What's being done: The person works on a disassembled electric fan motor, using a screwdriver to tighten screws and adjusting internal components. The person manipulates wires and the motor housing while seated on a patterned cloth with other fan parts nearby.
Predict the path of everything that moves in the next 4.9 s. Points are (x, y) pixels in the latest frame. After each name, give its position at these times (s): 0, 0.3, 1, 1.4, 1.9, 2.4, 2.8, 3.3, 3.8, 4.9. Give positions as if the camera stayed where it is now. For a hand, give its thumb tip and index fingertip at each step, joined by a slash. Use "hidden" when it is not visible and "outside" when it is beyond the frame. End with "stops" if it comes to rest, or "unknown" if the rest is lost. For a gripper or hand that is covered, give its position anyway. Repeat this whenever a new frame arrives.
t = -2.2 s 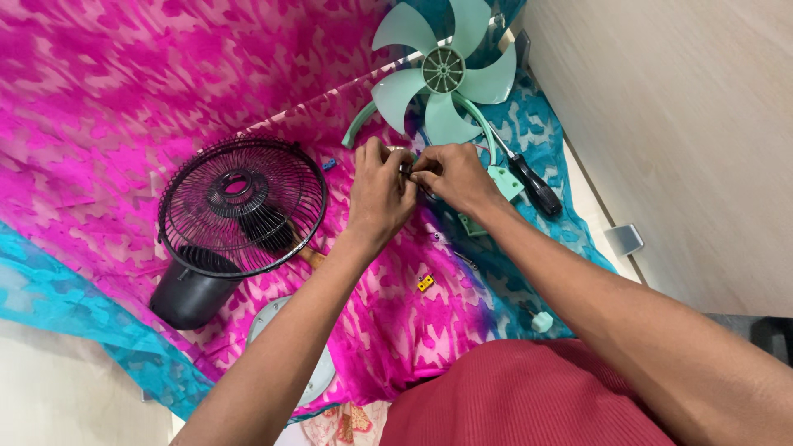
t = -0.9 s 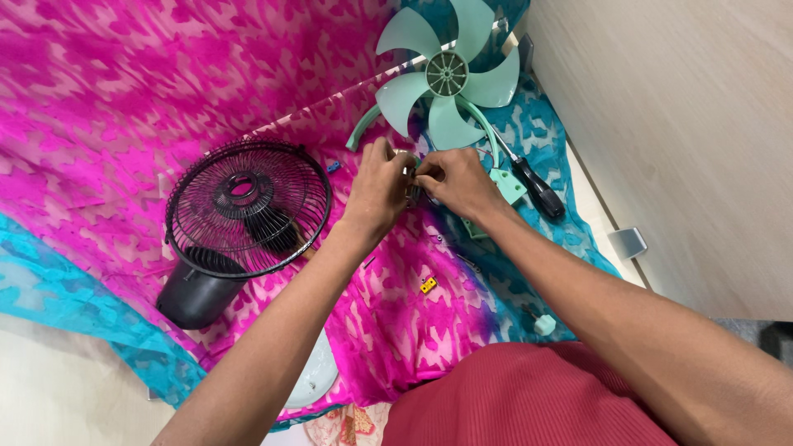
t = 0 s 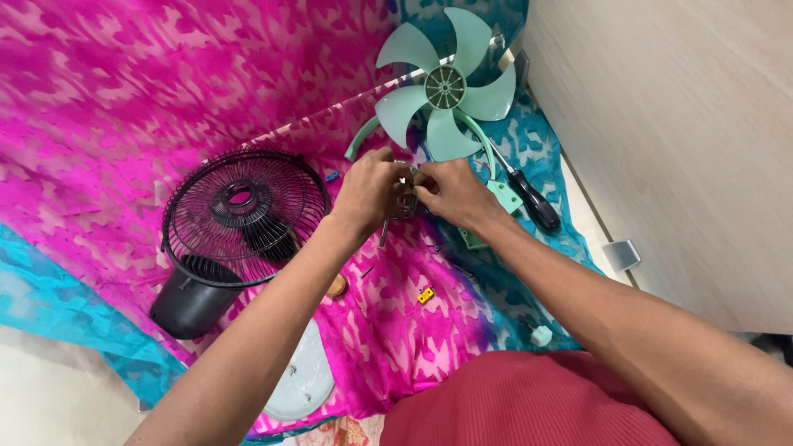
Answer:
left hand: (404, 194)/(407, 178) (405, 189)/(410, 177) (408, 193)/(412, 178) (406, 189)/(405, 172) (401, 182)/(395, 161) (402, 187)/(397, 160) (405, 189)/(403, 155) (404, 191)/(401, 152) (400, 195)/(402, 163) (410, 202)/(423, 157)
right hand: (418, 189)/(420, 185) (416, 190)/(417, 181) (418, 189)/(420, 182) (435, 160)/(433, 159) (409, 164)/(407, 161) (409, 163)/(412, 166) (407, 166)/(417, 175) (413, 163)/(418, 171) (412, 168)/(415, 170) (518, 198)/(531, 187)

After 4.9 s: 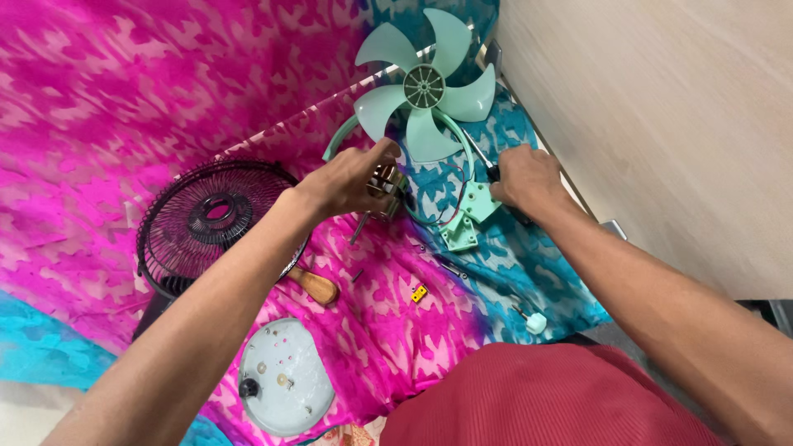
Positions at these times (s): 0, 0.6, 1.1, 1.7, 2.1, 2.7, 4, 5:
black-handled screwdriver: (496, 177) (482, 186) (476, 180) (474, 158) (474, 157) (472, 155) (470, 130) (461, 121)
left hand: (388, 199)/(397, 153) (382, 207)/(395, 156) (381, 207)/(396, 161) (387, 206)/(409, 172) (386, 204)/(406, 172) (385, 203)/(409, 171) (385, 206)/(407, 171) (392, 203)/(416, 155)
right hand: (500, 187)/(512, 175) (484, 198)/(480, 169) (482, 190)/(471, 167) (481, 166)/(468, 148) (480, 165)/(468, 146) (480, 162)/(464, 146) (480, 126)/(493, 95) (471, 85)/(476, 86)

